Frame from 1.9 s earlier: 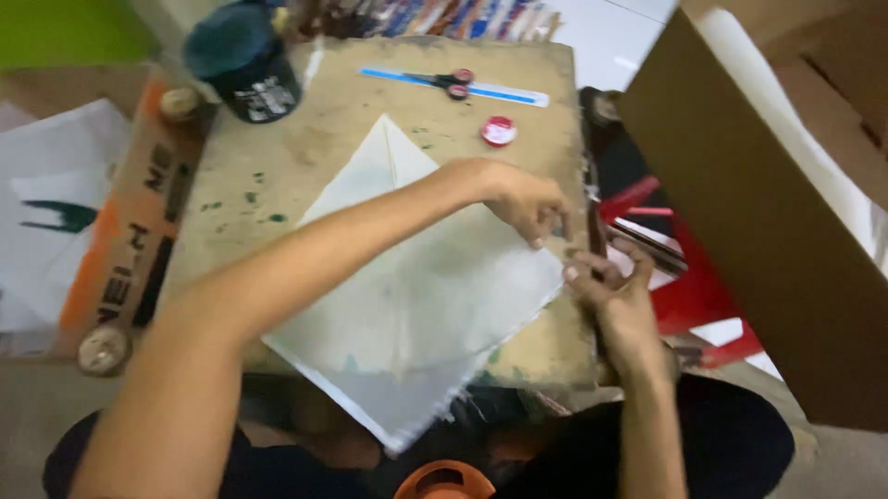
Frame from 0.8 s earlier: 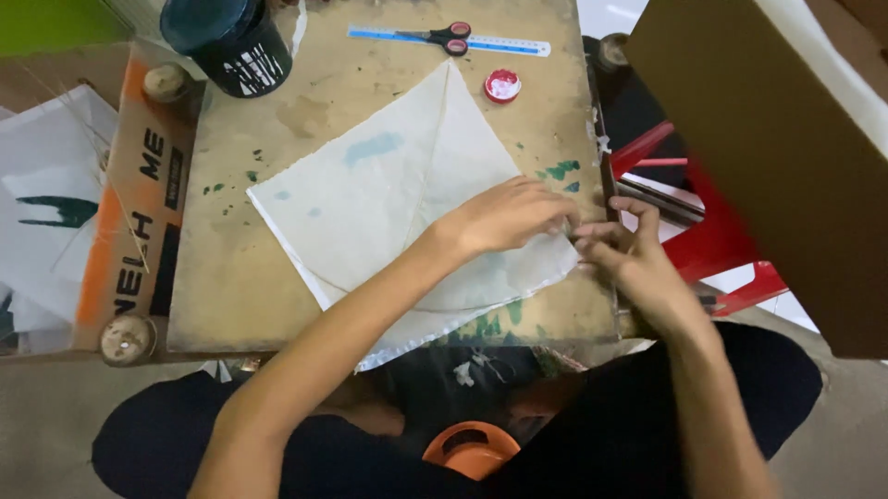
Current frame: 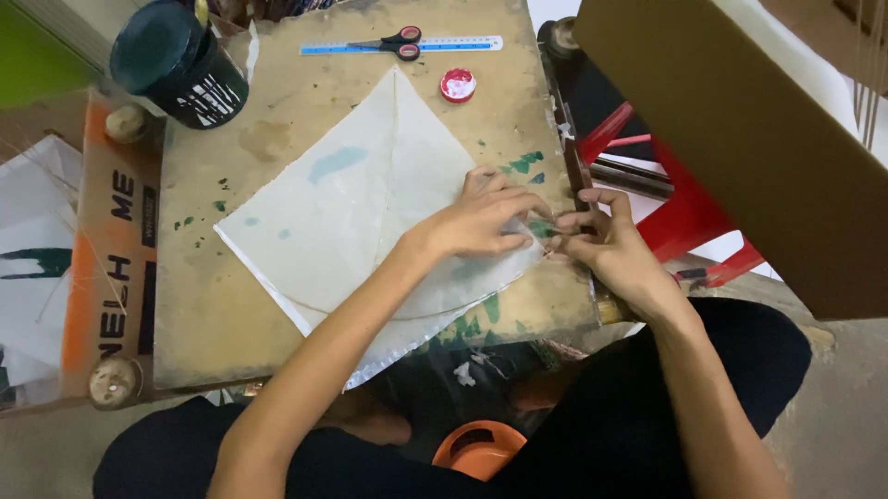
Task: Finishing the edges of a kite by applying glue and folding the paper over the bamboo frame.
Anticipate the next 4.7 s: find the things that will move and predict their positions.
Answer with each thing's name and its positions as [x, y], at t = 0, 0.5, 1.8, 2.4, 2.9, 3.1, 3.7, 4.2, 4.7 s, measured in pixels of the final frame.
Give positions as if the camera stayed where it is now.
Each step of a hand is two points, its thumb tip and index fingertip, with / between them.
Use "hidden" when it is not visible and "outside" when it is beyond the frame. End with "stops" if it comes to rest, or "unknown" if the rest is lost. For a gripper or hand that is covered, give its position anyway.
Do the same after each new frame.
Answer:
left hand: [529, 242]/[545, 213] [528, 227]/[544, 219] [337, 349]/[343, 332] [365, 343]/[365, 330] [342, 353]/[350, 330] [340, 350]/[345, 331] [338, 352]/[338, 335] [319, 359]/[315, 341] [319, 351]/[319, 347]
right hand: [559, 246]/[583, 198] [551, 261]/[569, 207] [550, 285]/[564, 257] [550, 305]/[545, 253] [552, 303]/[540, 262] [550, 301]/[542, 256] [555, 306]/[544, 282] [527, 302]/[520, 265] [353, 346]/[321, 331]

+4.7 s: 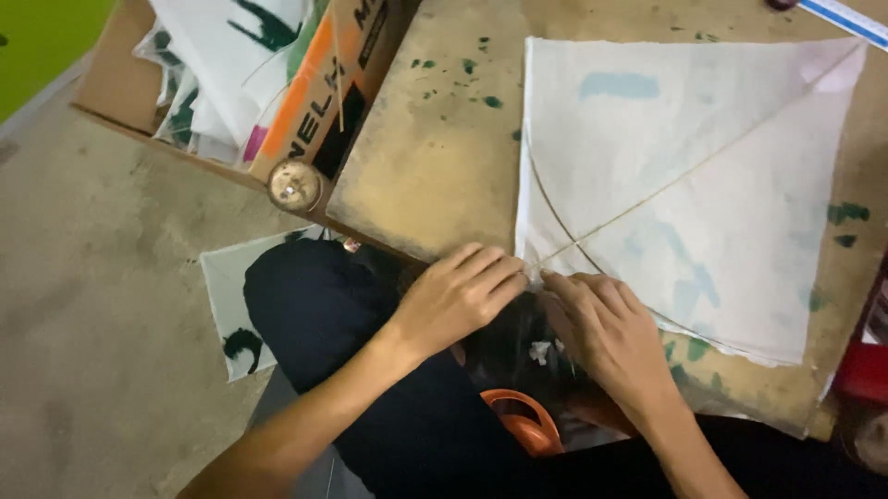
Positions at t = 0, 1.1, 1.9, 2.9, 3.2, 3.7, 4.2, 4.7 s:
white paper kite with bamboo frame: [680, 191] [686, 180] [682, 176] [684, 175] [683, 172] [679, 173] [682, 172] [678, 182]
left hand: [519, 283]/[521, 279] [527, 286]/[520, 273] [529, 275]/[527, 261] [609, 299]/[610, 291] [612, 298]/[608, 286] [606, 295]/[599, 287] [597, 286]/[595, 279] [664, 318]/[685, 304]
right hand: [555, 299]/[544, 269] [555, 292]/[558, 246] [577, 280]/[582, 235] [652, 322]/[646, 289] [650, 318]/[655, 273] [650, 314]/[653, 259] [654, 310]/[660, 250] [739, 358]/[741, 315]

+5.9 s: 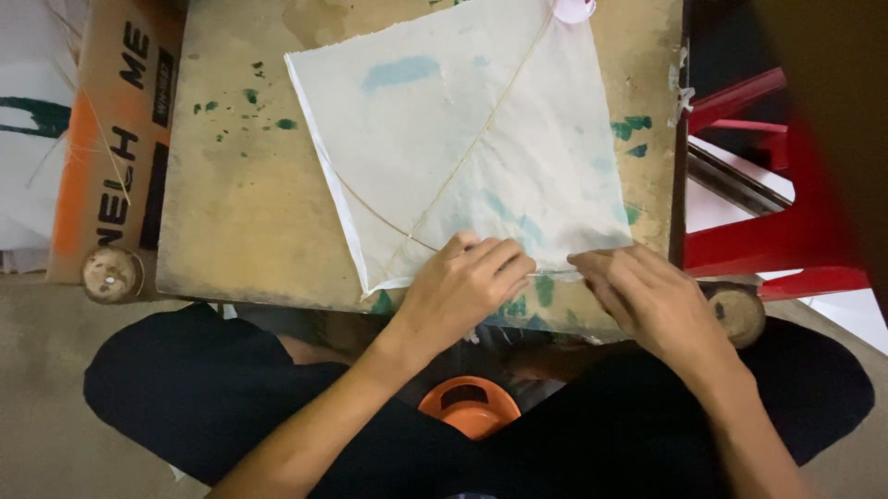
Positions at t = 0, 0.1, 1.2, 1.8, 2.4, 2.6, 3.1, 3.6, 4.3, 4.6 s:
white paper kite with bamboo frame: [465, 146] [465, 146] [466, 145] [465, 145] [463, 144] [461, 143] [461, 148] [463, 148] [486, 167] [495, 166]
left hand: [522, 267]/[520, 271] [526, 269]/[515, 273] [519, 273]/[520, 271] [523, 266]/[515, 269] [520, 267]/[528, 237] [516, 265]/[518, 232] [483, 271]/[479, 223] [495, 272]/[483, 211] [473, 274]/[498, 266] [539, 321]/[545, 316]
right hand: [588, 287]/[577, 262] [589, 290]/[575, 265] [583, 285]/[569, 282] [561, 288]/[552, 270] [548, 284]/[539, 226] [550, 274]/[549, 210] [526, 264]/[556, 211] [507, 272]/[551, 217] [627, 312]/[618, 272] [621, 344]/[616, 315]

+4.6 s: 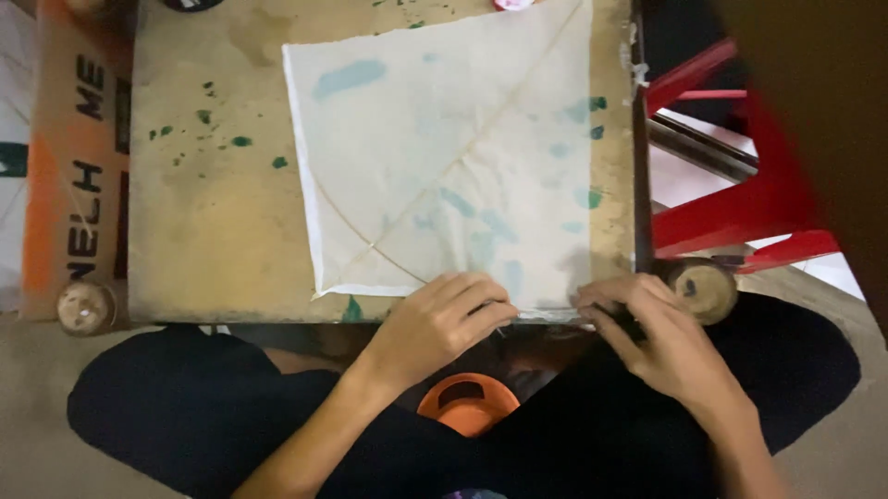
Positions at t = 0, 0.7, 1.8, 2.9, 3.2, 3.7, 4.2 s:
left hand: [503, 316]/[508, 310] [496, 293]/[508, 306] [514, 309]/[515, 277] [527, 298]/[519, 256] [510, 299]/[504, 256] [566, 320]/[595, 299] [565, 309]/[607, 288]
right hand: [592, 331]/[584, 302] [580, 341]/[575, 315] [549, 333]/[561, 295] [573, 308]/[561, 271] [574, 307]/[567, 273] [624, 334]/[611, 301] [618, 331]/[614, 284]

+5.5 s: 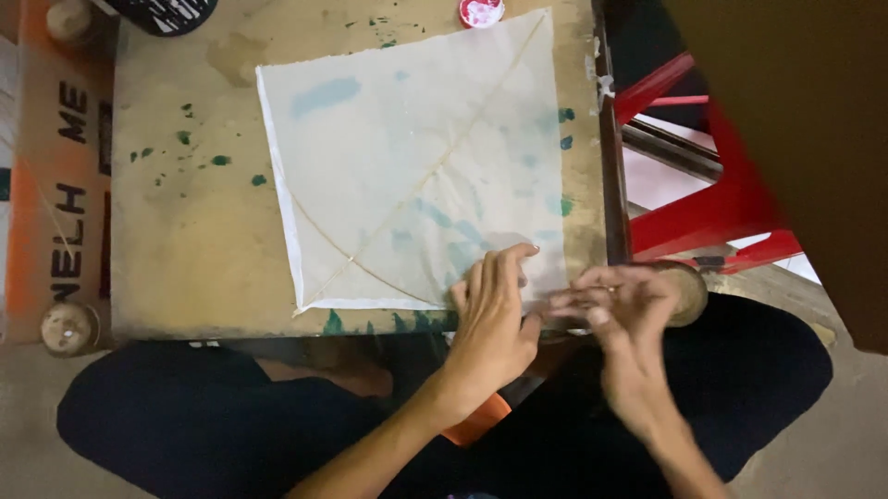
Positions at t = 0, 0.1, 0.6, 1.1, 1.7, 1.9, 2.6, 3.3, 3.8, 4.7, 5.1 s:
white paper kite with bamboo frame: [420, 177] [416, 177] [404, 187] [400, 188] [352, 212] [352, 212] [352, 212] [352, 212] [352, 212] [394, 238] [379, 233]
left hand: [527, 323]/[535, 256] [525, 317]/[530, 260] [502, 317]/[519, 260] [505, 315]/[510, 263] [374, 257]/[416, 245] [338, 256]/[387, 226] [235, 271]/[277, 229] [179, 275]/[218, 237] [177, 302]/[207, 257] [381, 240]/[407, 222] [493, 150]/[471, 135]
right hand: [594, 310]/[619, 285] [580, 314]/[603, 299] [568, 307]/[586, 295] [577, 296]/[591, 270] [578, 262]/[567, 238] [442, 253]/[441, 227] [416, 241]/[415, 231] [347, 251]/[347, 233] [376, 253]/[367, 245] [587, 105]/[604, 127] [566, 99]/[553, 95]

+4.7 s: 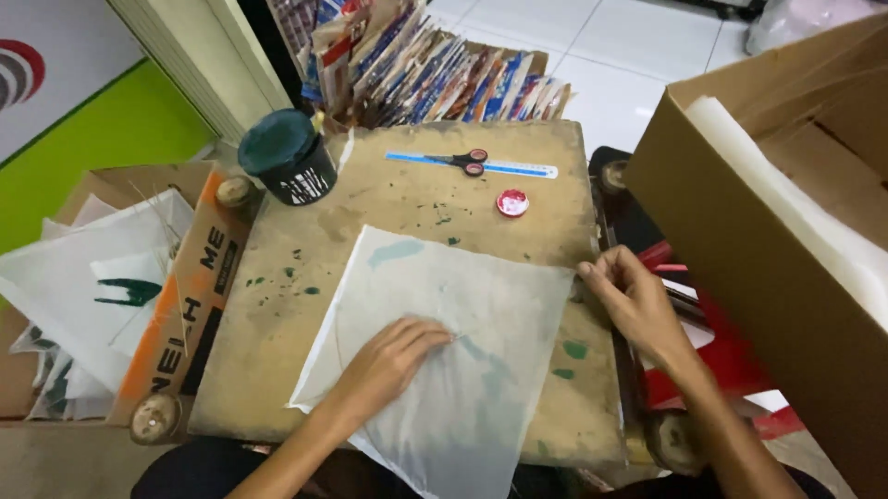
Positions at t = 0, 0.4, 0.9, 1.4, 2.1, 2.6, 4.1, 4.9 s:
white paper kite with bamboo frame: [437, 353] [426, 348] [426, 356] [426, 356] [423, 356] [428, 353] [558, 336] [567, 346]
left hand: [426, 354]/[449, 341] [516, 294]/[500, 282] [645, 275]/[633, 251] [499, 289]/[497, 298] [455, 336]/[440, 328] [436, 350]/[423, 354] [596, 369]/[618, 373] [631, 439]/[647, 417]
right hand: [584, 268]/[599, 284] [569, 263]/[560, 260] [627, 282]/[624, 244] [629, 280]/[648, 315] [589, 382]/[586, 392] outside [627, 479]/[645, 486] [625, 475]/[649, 483]

